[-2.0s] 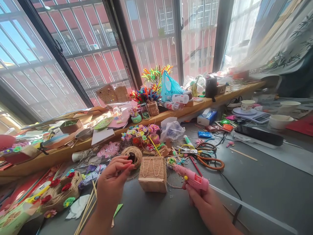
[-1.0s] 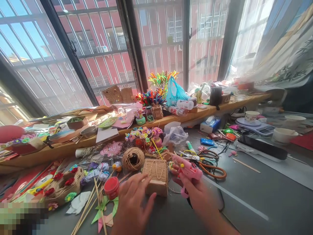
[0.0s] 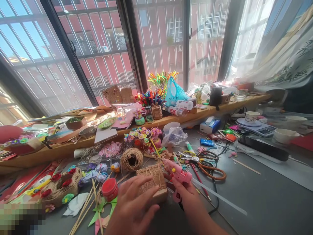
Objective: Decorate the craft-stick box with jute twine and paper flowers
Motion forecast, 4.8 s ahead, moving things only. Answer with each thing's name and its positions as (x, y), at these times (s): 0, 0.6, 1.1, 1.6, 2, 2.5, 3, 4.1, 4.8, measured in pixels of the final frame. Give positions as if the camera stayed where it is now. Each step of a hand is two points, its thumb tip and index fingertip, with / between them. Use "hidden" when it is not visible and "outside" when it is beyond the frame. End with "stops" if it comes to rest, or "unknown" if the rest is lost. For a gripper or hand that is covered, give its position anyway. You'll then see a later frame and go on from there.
twine-decorated craft-stick box: (153, 183) (152, 184) (152, 184) (155, 183) (152, 185) (155, 184) (160, 189) (153, 185) (155, 187)
pink hot glue gun: (179, 174) (186, 172) (185, 173) (180, 175) (186, 174) (187, 172) (193, 172) (183, 174) (187, 173)
left hand: (150, 203)/(158, 190) (111, 172)/(109, 179) (137, 174)/(131, 158) (159, 183)/(151, 164) (124, 162)/(127, 161) (156, 174)/(154, 163) (168, 185)/(159, 168) (155, 186)/(148, 170) (156, 179)/(156, 167)
right hand: (173, 176)/(167, 171) (179, 170)/(173, 171) (177, 171)/(173, 176) (173, 175)/(167, 172) (178, 172)/(173, 174) (179, 174)/(175, 177) (184, 168)/(180, 173) (176, 176)/(170, 177) (178, 175)/(172, 178)

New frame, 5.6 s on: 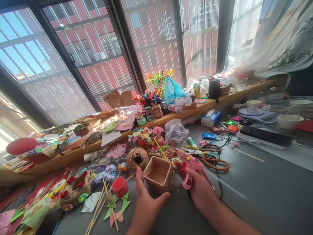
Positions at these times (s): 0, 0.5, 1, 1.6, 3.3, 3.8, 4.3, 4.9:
twine-decorated craft-stick box: (158, 175) (142, 175) (146, 186) (147, 185) (147, 185) (147, 185) (147, 185) (151, 184)
pink hot glue gun: (192, 164) (189, 165) (186, 168) (194, 165) (215, 174) (217, 175) (217, 175) (214, 177)
left hand: (163, 189)/(137, 169) (134, 175)/(136, 171) (150, 194)/(129, 176) (122, 198)/(127, 192) unknown
right hand: (184, 166)/(181, 160) (183, 169)/(178, 166) (179, 172)/(178, 172) (186, 166)/(185, 168) (209, 178)/(214, 185) (210, 177)/(216, 185) (210, 179)/(216, 188) (208, 183)/(216, 190)

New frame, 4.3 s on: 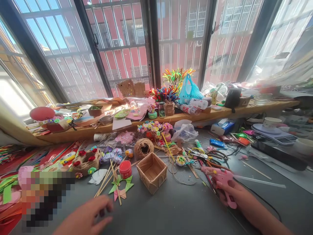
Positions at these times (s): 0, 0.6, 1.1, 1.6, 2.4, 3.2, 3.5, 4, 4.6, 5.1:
twine-decorated craft-stick box: (152, 172) (155, 171) (156, 173) (157, 171) (159, 171) (160, 172) (157, 172) (157, 172) (159, 172) (156, 170)
pink hot glue gun: (223, 178) (219, 179) (213, 178) (238, 175) (232, 182) (227, 177) stops
multicolored paper flower with white backing: (180, 160) (180, 160) (180, 160) (180, 160) (180, 160) (180, 160) (180, 160) (180, 160) (183, 161) (185, 175)
right hand: (214, 180)/(217, 189) (210, 183)/(216, 192) (209, 181)/(212, 188) (238, 178)/(234, 178) (226, 183)/(242, 200) (227, 174)/(242, 191) (197, 200)/(200, 210) (184, 169)/(179, 162) (180, 166)/(180, 152) (179, 177)/(183, 167)

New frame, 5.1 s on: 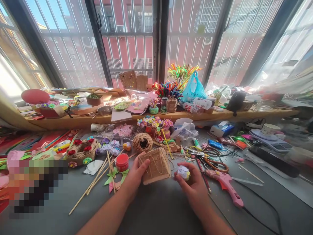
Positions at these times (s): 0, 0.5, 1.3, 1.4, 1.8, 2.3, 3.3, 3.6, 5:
twine-decorated craft-stick box: (154, 166) (159, 167) (158, 167) (154, 168) (155, 168) (164, 175) (170, 190) (170, 190) (163, 183)
multicolored paper flower with white backing: (183, 173) (178, 181) (185, 175) (188, 173) (193, 167) (184, 166) (163, 162) (164, 163) (180, 158)
left hand: (148, 158)/(147, 152) (153, 165)/(155, 155) (152, 167)/(145, 152) (144, 161)/(143, 152) (149, 166)/(144, 152) (160, 182)/(153, 155) (162, 199)/(163, 164) (164, 199)/(164, 164) (122, 169)/(121, 169)
right hand: (177, 175)/(181, 165) (173, 185)/(174, 172) (181, 174)/(181, 169) (189, 169)/(184, 168) (200, 161)/(190, 163) (187, 167)/(184, 160) (164, 169)/(157, 159) (166, 171)/(159, 156) (177, 159)/(182, 152)

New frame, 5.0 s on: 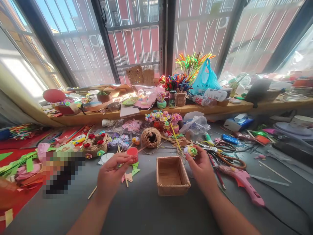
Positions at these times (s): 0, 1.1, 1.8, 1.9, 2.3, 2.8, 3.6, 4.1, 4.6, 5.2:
multicolored paper flower with white backing: (190, 152) (170, 154) stops
green and pink origami star ring: (129, 171) (129, 171) (130, 176) (131, 176) (131, 178) (128, 178) (129, 188) (133, 186) (136, 189) (136, 189)
left hand: (132, 161)/(131, 161) (121, 182)/(126, 178) (125, 190)/(130, 184) (124, 191)/(129, 185) (126, 190)/(129, 190) (120, 190)/(127, 168) (119, 195)/(130, 193) (127, 188)/(132, 190) (129, 189)/(134, 190) (129, 190)/(135, 191)
right hand: (187, 152)/(192, 146) (184, 160)/(185, 152) (185, 160)/(186, 153) (186, 160)/(186, 153) (192, 168)/(190, 161) (127, 201)/(126, 183) (141, 199)/(131, 193) (140, 189)/(134, 189) (140, 192)/(137, 195) (140, 191)/(139, 196)

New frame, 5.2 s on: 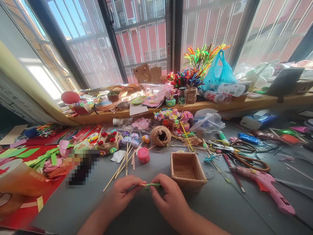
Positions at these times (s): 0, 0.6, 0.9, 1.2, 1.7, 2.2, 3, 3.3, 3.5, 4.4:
green and pink origami star ring: (149, 185) (149, 186) (149, 186) (149, 186) (150, 187) (151, 188) (153, 192) (153, 190) (150, 187) (194, 195)
left hand: (141, 186)/(147, 187) (141, 186)/(147, 187) (141, 187)/(148, 187) (142, 187)/(148, 187) (143, 188)/(150, 188) (143, 184)/(145, 172) (148, 190)/(148, 190) (147, 185)/(146, 184) (142, 185)/(145, 184) (167, 187)/(162, 160)
right hand: (153, 188)/(151, 192) (153, 189)/(151, 194) (153, 189)/(151, 193) (153, 189)/(151, 193) (153, 190)/(149, 192) (151, 184)/(150, 185) (158, 180)/(151, 189) (159, 180)/(151, 184) (159, 186)/(152, 184) (201, 203)/(195, 207)

